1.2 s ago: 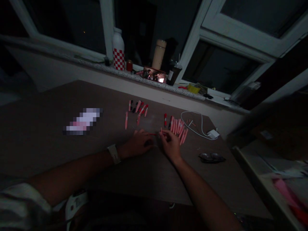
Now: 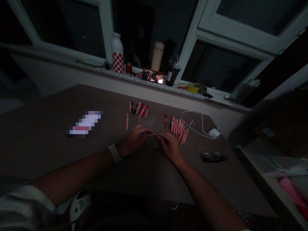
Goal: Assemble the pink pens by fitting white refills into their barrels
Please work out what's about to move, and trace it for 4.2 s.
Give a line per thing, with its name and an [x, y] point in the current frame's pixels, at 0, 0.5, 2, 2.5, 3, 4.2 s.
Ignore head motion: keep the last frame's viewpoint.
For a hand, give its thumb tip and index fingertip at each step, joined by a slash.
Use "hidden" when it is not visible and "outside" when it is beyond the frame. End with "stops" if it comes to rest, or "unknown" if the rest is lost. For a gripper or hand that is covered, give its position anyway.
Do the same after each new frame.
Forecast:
left hand: [152, 135]/[152, 134] [152, 135]/[152, 134] [152, 144]/[153, 144] [154, 142]/[154, 143] [155, 138]/[156, 138] [153, 135]/[151, 135]
right hand: [159, 137]/[155, 135] [159, 139]/[154, 136] [162, 139]/[160, 138] [160, 140]/[158, 137] [153, 141]/[153, 136] [157, 138]/[152, 136]

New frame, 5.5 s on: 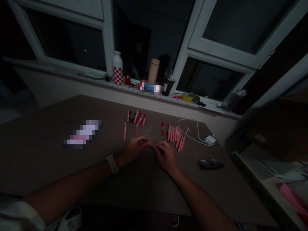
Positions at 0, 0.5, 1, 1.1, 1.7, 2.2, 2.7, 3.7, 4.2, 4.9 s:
pink pen barrel: [154, 145] [154, 145] [155, 146] [155, 146] [156, 145] [159, 143] [161, 143] [154, 145] [155, 143] [157, 144]
left hand: [151, 142]/[149, 143] [151, 144]/[151, 145] [152, 145]/[150, 144] [152, 146]/[150, 143] [150, 143]/[151, 142] [150, 144]/[151, 143] [143, 132]/[143, 132] [144, 149]/[148, 148] stops
right hand: [155, 147]/[150, 144] [154, 148]/[150, 145] [155, 148]/[151, 145] [155, 148]/[152, 145] [154, 148]/[153, 146] [159, 144]/[158, 142] [159, 143]/[158, 142] [154, 148]/[152, 146] [160, 145]/[157, 143] [162, 148]/[164, 145]

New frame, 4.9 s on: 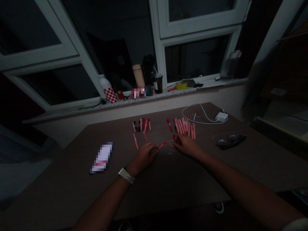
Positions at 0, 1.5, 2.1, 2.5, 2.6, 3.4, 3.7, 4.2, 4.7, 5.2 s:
pink pen barrel: [168, 142] [167, 148] stops
thin pen refill: [160, 147] [165, 143] [165, 143] [165, 143] [165, 144] [166, 144] [165, 144] [164, 144] stops
left hand: [158, 151]/[160, 149] [166, 149]/[166, 146] [162, 149]/[163, 145] [163, 149]/[163, 147] [164, 149]/[163, 147] [165, 149]/[164, 148] [162, 147]/[162, 146] [161, 146]/[161, 146] [162, 147]/[161, 146] [164, 149]/[164, 147]
right hand: [175, 144]/[176, 140] [172, 145]/[171, 143] [176, 144]/[175, 139] [172, 144]/[172, 142] [171, 146]/[170, 145] [169, 148]/[169, 148] stops

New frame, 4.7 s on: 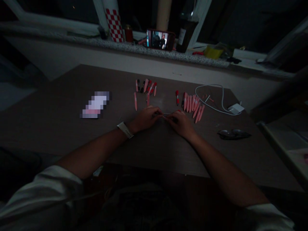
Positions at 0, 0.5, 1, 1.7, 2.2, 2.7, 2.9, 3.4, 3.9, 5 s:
pink pen barrel: [167, 118] [166, 119] [166, 121] [165, 121] [165, 120] [164, 120] [165, 120] [167, 118] [169, 117] [177, 110]
right hand: [166, 120]/[165, 119] [167, 120]/[167, 120] [167, 121]/[169, 120] [168, 120]/[169, 119] [168, 120]/[169, 119] [167, 120]/[169, 119] [168, 120]/[169, 119] [169, 117]/[169, 118] [169, 115]/[169, 115] [174, 111]/[174, 109]

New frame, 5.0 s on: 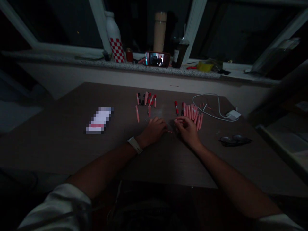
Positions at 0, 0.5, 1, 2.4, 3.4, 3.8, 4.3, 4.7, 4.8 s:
pink pen barrel: [179, 121] [173, 126] [174, 126] [170, 127] [174, 125] [175, 126] [172, 127] [181, 116] [180, 117]
left hand: [168, 130]/[166, 129] [166, 125]/[165, 125] [169, 129]/[171, 124] [165, 125]/[166, 124] [167, 125]/[171, 121] [163, 121]/[167, 119] [168, 127]/[166, 125] [169, 135]/[171, 131] [169, 135]/[169, 132]
right hand: [176, 121]/[176, 120] [171, 126]/[171, 124] [171, 127]/[169, 125] [169, 129]/[168, 127] [173, 126]/[170, 124] [174, 126]/[173, 124] [169, 130]/[167, 124] [181, 119]/[178, 113] [180, 120]/[177, 115]

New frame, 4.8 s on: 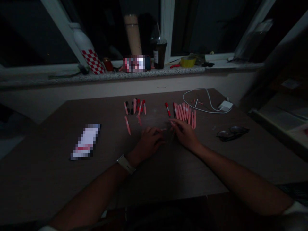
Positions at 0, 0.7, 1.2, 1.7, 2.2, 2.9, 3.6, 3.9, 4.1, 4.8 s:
pink pen barrel: [173, 122] [171, 130] [170, 131] [168, 134] [168, 134] [169, 135] [170, 132] [188, 116] [187, 117] [183, 119]
left hand: [164, 143]/[165, 139] [159, 133]/[162, 131] [160, 133]/[161, 132] [159, 133]/[158, 130] [161, 133]/[158, 132] [162, 135]/[159, 134] [165, 139]/[168, 135] [157, 131]/[160, 130] [155, 130]/[156, 129] [177, 136]/[170, 135]
right hand: [173, 124]/[169, 120] [168, 131]/[170, 133] [167, 133]/[169, 131] [166, 135]/[166, 133] [166, 137]/[166, 133] [167, 136]/[166, 134] [170, 132]/[167, 128] [184, 115]/[184, 112] [182, 116]/[184, 117] [176, 121]/[175, 115]

